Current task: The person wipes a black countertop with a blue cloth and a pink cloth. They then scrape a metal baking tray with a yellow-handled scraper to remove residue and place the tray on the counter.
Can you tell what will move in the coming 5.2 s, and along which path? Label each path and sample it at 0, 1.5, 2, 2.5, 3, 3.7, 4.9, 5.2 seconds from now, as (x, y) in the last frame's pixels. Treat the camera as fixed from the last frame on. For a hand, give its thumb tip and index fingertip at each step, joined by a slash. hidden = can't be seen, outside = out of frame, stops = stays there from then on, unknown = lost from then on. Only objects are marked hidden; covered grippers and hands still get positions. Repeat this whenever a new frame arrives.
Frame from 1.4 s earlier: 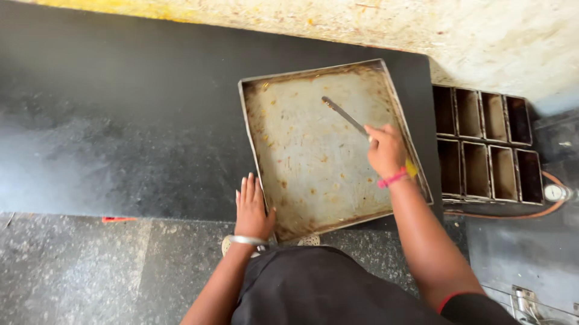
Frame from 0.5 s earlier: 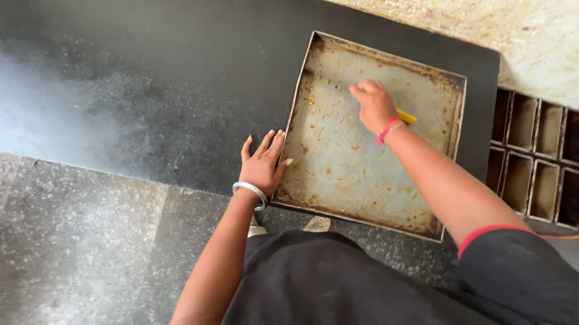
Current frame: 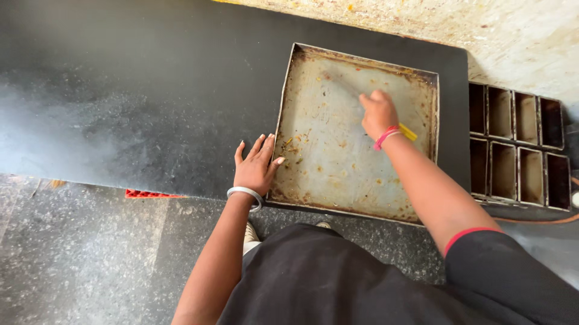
yellow-handled metal scraper: (371, 106) (391, 139) (371, 108) (336, 145) (322, 166) (380, 175) (411, 110) (417, 142)
left hand: (280, 159)/(271, 137) (279, 159)/(271, 137) (277, 158)/(271, 137) (269, 154)/(271, 138) (267, 150)/(270, 137) (270, 161)/(268, 139) stops
right hand: (362, 113)/(352, 104) (382, 152)/(377, 146) (366, 105)/(359, 93) (335, 146)/(322, 140) (327, 168)/(313, 167) (383, 185)/(360, 185) (408, 102)/(408, 95) (414, 130)/(415, 127)

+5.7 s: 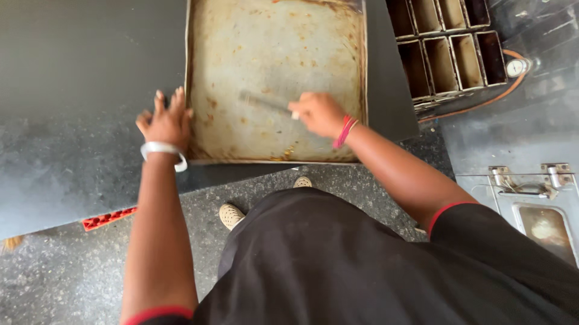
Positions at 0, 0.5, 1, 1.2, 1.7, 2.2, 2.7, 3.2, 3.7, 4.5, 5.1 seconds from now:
square metal baking tray: (277, 79) (265, 79) (261, 76) (261, 78) (260, 80) (264, 78) (260, 80) (256, 83) (259, 90) stops
yellow-handled metal scraper: (294, 112) (303, 65) (277, 62) (252, 83) (260, 87) (281, 98) (282, 116) (294, 145) (290, 158) (282, 168) (267, 176)
left hand: (188, 112)/(180, 88) (264, 155)/(214, 128) (188, 131)/(163, 109) (182, 129)/(165, 109) (175, 129)/(168, 111) (196, 135)/(167, 116) (210, 146)/(178, 127) (218, 152)/(183, 133) (218, 152)/(184, 134) (221, 151)/(186, 131) (222, 153)/(189, 133)
right hand: (299, 110)/(289, 107) (306, 65)/(296, 59) (264, 61)/(243, 57) (244, 87)/(225, 87) (249, 91)/(236, 93) (283, 99)/(275, 89) (303, 140)/(307, 113) (311, 175)/(322, 171) (301, 197)/(311, 197) (280, 217)/(282, 214) (272, 208)/(270, 225)

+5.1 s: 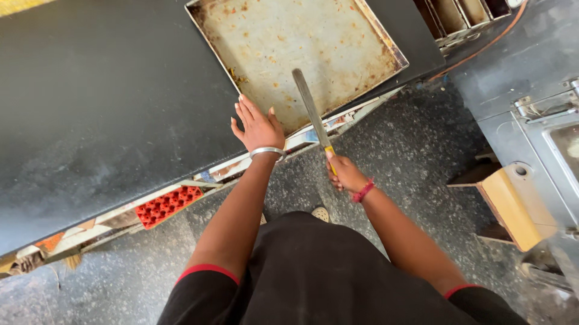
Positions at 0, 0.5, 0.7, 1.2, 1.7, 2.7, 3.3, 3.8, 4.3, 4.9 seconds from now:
yellow-handled metal scraper: (316, 122) (356, 147) (368, 80) (364, 123) (379, 109) (354, 119) (360, 176) (362, 117) (368, 148) (404, 117)
left hand: (272, 111)/(241, 96) (273, 114)/(255, 85) (271, 113)/(255, 82) (267, 113)/(247, 85) (268, 112)/(247, 85) (267, 112)/(243, 87) (266, 112)/(243, 88) (267, 111)/(241, 87) (266, 111)/(241, 87) (280, 121)/(254, 96)
right hand: (326, 150)/(326, 168) (376, 166)/(364, 185) (377, 115)/(373, 113) (363, 159)/(375, 157) (376, 149)/(381, 145) (365, 146)/(360, 158) (375, 199)/(369, 212) (366, 136)/(355, 146) (376, 170)/(368, 184) (423, 138)/(423, 126)

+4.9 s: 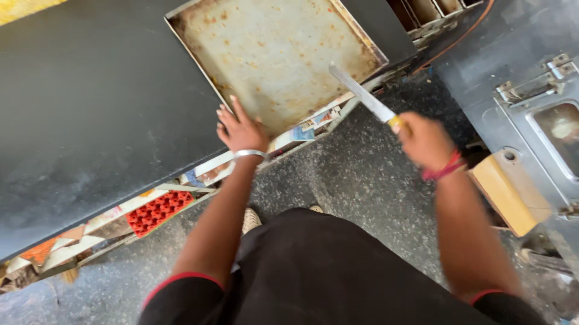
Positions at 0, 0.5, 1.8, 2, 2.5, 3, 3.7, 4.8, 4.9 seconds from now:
square metal baking tray: (275, 51) (268, 56) (261, 56) (264, 56) (275, 55) (286, 57) (278, 43) (274, 52) (273, 51)
yellow-handled metal scraper: (375, 106) (380, 86) (365, 88) (371, 72) (372, 65) (397, 48) (312, 74) (246, 43) (245, 47)
left hand: (258, 119)/(229, 96) (237, 114)/(212, 96) (241, 118)/(215, 99) (241, 117)/(211, 98) (241, 115)/(205, 98) (240, 116)/(204, 100) (241, 114)/(205, 98) (227, 121)/(210, 96) (226, 120)/(209, 96)
right hand: (395, 125)/(394, 113) (403, 89)/(394, 86) (395, 92)/(392, 81) (389, 65)/(388, 58) (404, 50)/(393, 46) (415, 25)/(409, 31) (349, 67)/(339, 61) (285, 52)/(265, 37) (284, 56)/(264, 42)

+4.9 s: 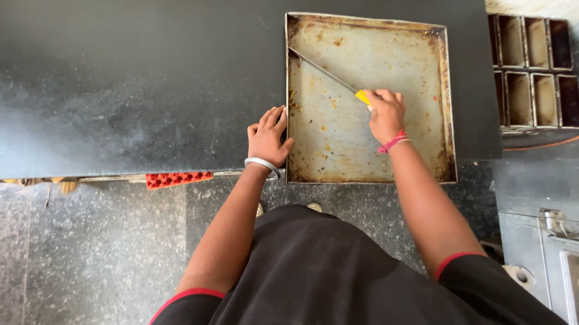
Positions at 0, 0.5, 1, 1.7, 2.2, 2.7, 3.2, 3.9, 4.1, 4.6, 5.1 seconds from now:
square metal baking tray: (367, 99) (367, 102) (358, 122) (343, 131) (401, 203) (500, 305) outside outside outside outside outside
yellow-handled metal scraper: (342, 82) (372, 132) (420, 187) (416, 307) outside outside outside outside outside outside outside
left hand: (290, 140)/(285, 110) (291, 128)/(285, 109) (280, 176)/(277, 146) (286, 164)/(290, 146) (359, 240)/(354, 222) (474, 309)/(457, 294) outside outside outside outside outside
right hand: (374, 107)/(362, 87) (410, 154)/(399, 139) (427, 232)/(436, 217) outside outside outside outside outside outside outside outside

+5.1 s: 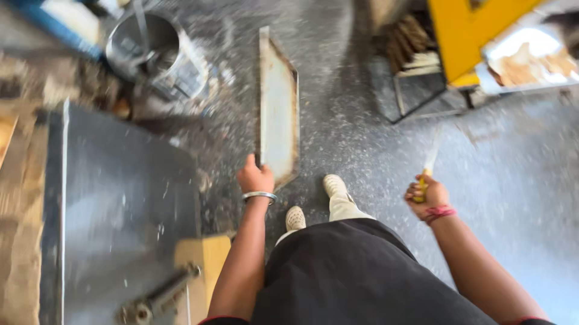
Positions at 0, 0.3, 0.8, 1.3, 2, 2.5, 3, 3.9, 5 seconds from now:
square metal baking tray: (278, 110) (423, 142) (513, 309) outside outside outside stops
yellow-handled metal scraper: (429, 165) (410, 215) outside outside outside outside outside outside outside
left hand: (266, 167)/(258, 156) (349, 185)/(371, 171) (472, 275)/(484, 270) outside outside outside outside outside outside
right hand: (419, 174)/(417, 178) (425, 216)/(416, 225) outside outside outside outside outside outside outside

